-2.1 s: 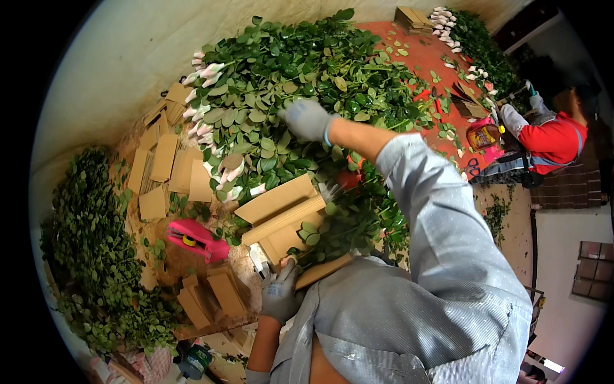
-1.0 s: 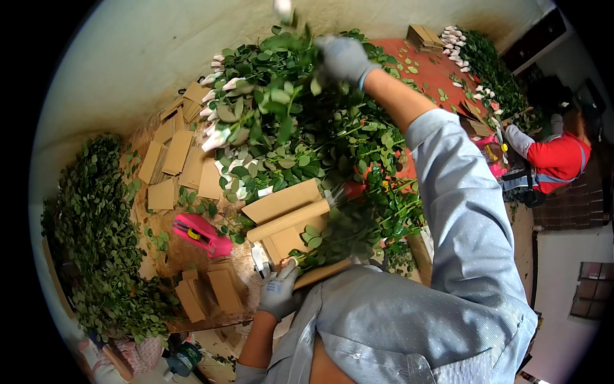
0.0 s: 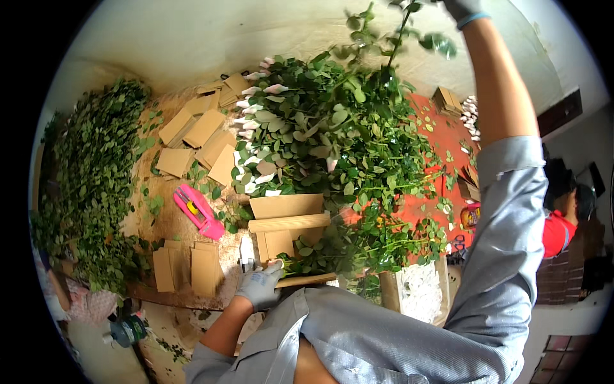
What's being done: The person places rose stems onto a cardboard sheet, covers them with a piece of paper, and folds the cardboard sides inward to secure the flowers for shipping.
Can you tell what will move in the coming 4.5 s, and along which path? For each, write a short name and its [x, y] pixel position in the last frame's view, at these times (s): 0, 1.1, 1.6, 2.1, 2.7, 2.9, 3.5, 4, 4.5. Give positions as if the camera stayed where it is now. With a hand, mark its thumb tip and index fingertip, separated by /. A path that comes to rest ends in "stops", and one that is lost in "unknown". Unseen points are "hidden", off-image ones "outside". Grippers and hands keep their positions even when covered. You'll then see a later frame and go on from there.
long-stemmed pink rose: [403, 24] [319, 241] [313, 250] [307, 255] stops
long-stemmed pink rose: [350, 110] [352, 176] stops
white mesh bud sleeve: hidden [277, 243] [271, 248] [266, 251] [269, 255] [268, 253] [244, 250] stops
white mesh bud sleeve: [332, 163] [328, 151] stops
left hand: [277, 289]/[282, 274] [279, 290]/[281, 273] [279, 292]/[281, 273] [275, 295]/[280, 273] [263, 259]/[259, 252] [258, 255]/[256, 253] [281, 296]/[280, 269] [278, 292]/[277, 263] [280, 294]/[276, 261]
right hand: outside [328, 239]/[323, 230] [291, 249]/[283, 241] [285, 255]/[275, 245] [290, 257]/[277, 246] [290, 256]/[277, 244] [287, 258]/[274, 246] [291, 257]/[279, 246] [341, 232]/[342, 227]

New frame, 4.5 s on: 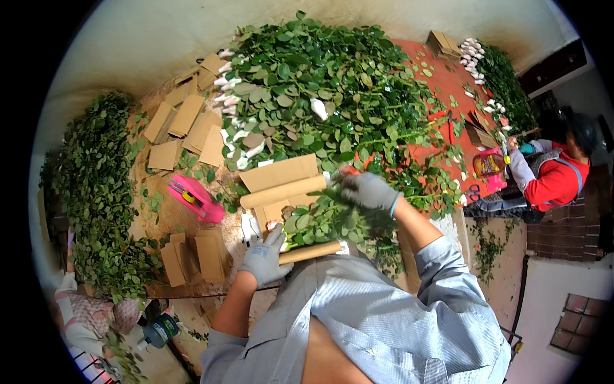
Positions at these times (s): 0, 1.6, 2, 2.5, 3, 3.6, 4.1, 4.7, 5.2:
long-stemmed pink rose: [350, 132] [352, 176] [315, 210] [314, 212] [313, 213] [312, 215] [318, 209] stops
long-stemmed pink rose: hidden hidden hidden hidden hidden hidden [306, 114] [319, 88] [324, 37]
white mesh bud sleeve: [319, 108] [275, 194] [272, 217] [275, 215] [274, 216] [228, 234] stops
left hand: [288, 268]/[281, 234] [293, 262]/[283, 232] [296, 262]/[284, 232] [271, 222]/[267, 215] [254, 225]/[257, 220] [281, 245]/[287, 226] [276, 248]/[283, 228] [276, 249]/[282, 227] [282, 249]/[286, 227]
right hand: [344, 194]/[346, 188] [320, 175]/[289, 160] [291, 210]/[286, 201] [292, 211]/[283, 204] [289, 210]/[282, 203] [289, 215]/[284, 209] [282, 129]/[280, 120] [314, 100]/[313, 84] [332, 34]/[329, 26]

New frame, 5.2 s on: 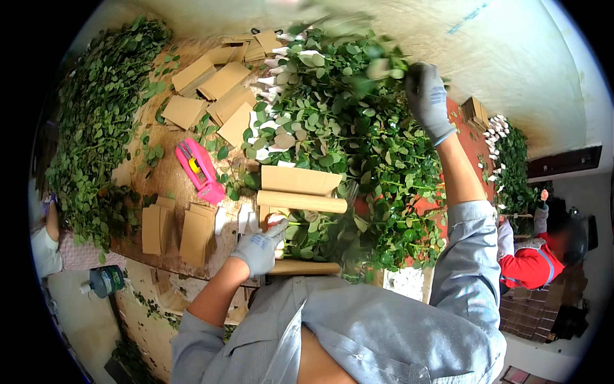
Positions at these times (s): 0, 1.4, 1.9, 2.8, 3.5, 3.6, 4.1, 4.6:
long-stemmed pink rose: [403, 75] [322, 220] [321, 218] [312, 219] [317, 216] stops
white mesh bud sleeve: [378, 68] [273, 207] [276, 206] [266, 208] [220, 219] stops
left hand: [273, 254]/[284, 233] [275, 247]/[279, 234] [275, 247]/[283, 229] [260, 215]/[261, 214] [272, 222]/[263, 211] [278, 220]/[268, 207] [283, 221]/[274, 211] [283, 225]/[275, 216]
right hand: [409, 75]/[412, 67] [295, 223]/[294, 214] [297, 214]/[296, 201] [293, 213]/[291, 203] stops

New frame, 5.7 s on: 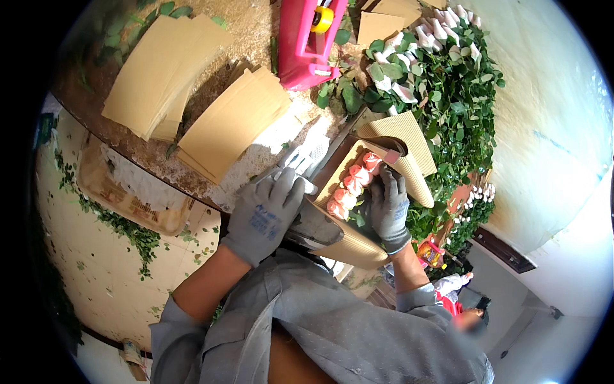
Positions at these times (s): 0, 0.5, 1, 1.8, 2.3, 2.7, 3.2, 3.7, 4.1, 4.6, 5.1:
long-stemmed pink rose: [389, 180] [371, 177] [362, 164] [362, 164] hidden hidden hidden hidden hidden hidden hidden
large corrugated cardboard wrap: [374, 192] [374, 192] [407, 216] [435, 185] [397, 230] [361, 201] [362, 179] [359, 181] [357, 184] [351, 174] [366, 177]
small cardboard rectangle: [233, 123] [233, 123] [233, 123] [233, 123] [233, 123] [233, 123] [233, 123] [245, 106] [326, 110] [356, 165] [351, 167]
left hand: [288, 203]/[298, 183] [305, 155]/[300, 146] [313, 140]/[303, 131] [281, 199]/[283, 164] [354, 209]/[360, 205] [336, 209]/[344, 189] [328, 227]/[335, 210] [234, 137]/[211, 75] [319, 137]/[307, 75] [331, 176]/[318, 161] [326, 229]/[331, 204]
right hand: [378, 185]/[381, 165] [382, 200]/[397, 176] [425, 223]/[440, 209] [484, 176]/[493, 170] [463, 251]/[439, 221] [334, 204]/[342, 186] [338, 193]/[343, 180] [334, 201]/[345, 183] [335, 202]/[345, 187] [345, 178]/[338, 179] [350, 173]/[350, 167]

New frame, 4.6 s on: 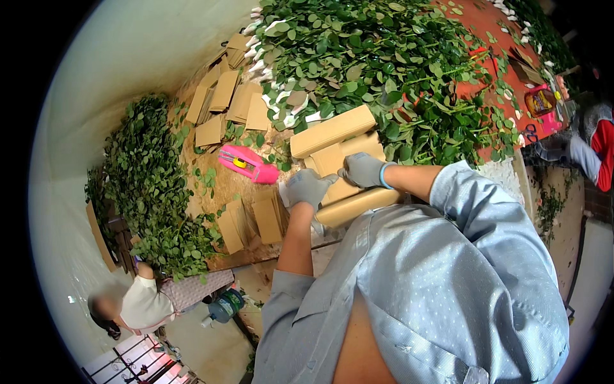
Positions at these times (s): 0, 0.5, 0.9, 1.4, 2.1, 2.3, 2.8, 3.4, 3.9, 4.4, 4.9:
leafy rose with white-sleeved bud: hidden hidden [334, 103] [335, 86] outside outside [395, 51] [357, 101] stops
long-stemmed pink rose: hidden hidden hidden hidden hidden hidden hidden [333, 68] [325, 60] outside [368, 144]
white mesh bud sleeve: hidden hidden hidden hidden hidden hidden hidden hidden [272, 80] [289, 110] [318, 162]
left hand: [331, 183]/[317, 186] [347, 213]/[344, 196] [341, 211]/[344, 202] [346, 215]/[345, 208] [346, 214]/[347, 207] [344, 213]/[346, 206] [346, 210]/[347, 204] [349, 216]/[345, 210] [352, 219]/[348, 214] [345, 216]/[345, 212] [342, 211]/[342, 206]
right hand: [341, 174]/[350, 174] [338, 169]/[339, 164] [333, 176]/[325, 166] [317, 86]/[317, 78] outside [373, 3]/outside [385, 61]/[389, 49] [333, 86]/[332, 83] [316, 56]/[312, 49] outside [387, 145]/[380, 138]

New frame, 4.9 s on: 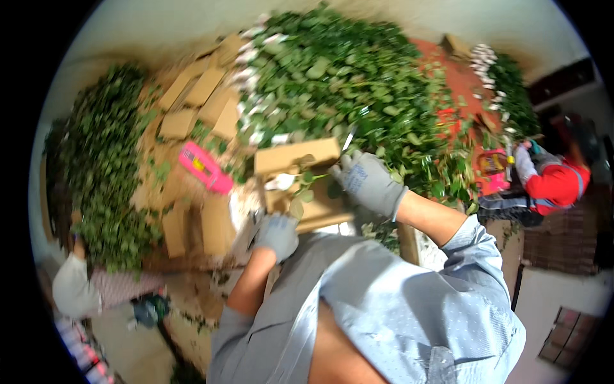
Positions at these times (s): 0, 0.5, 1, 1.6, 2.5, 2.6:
long-stemmed pink rose: [331, 176] [321, 193] [320, 219] [319, 218] [331, 216] [331, 216]
white mesh bud sleeve: [280, 181] [283, 193] [278, 224] [236, 226] [235, 199] [235, 199]
left hand: [291, 234]/[291, 228] [295, 233]/[296, 226] [279, 226]/[278, 222] [227, 233]/[223, 233] [297, 239]/[301, 224] [297, 239]/[301, 224]
right hand: [349, 180]/[343, 173] [305, 200]/[298, 182] [307, 214]/[297, 209] [300, 217]/[294, 211] [295, 99]/[291, 92] [300, 93]/[297, 85]

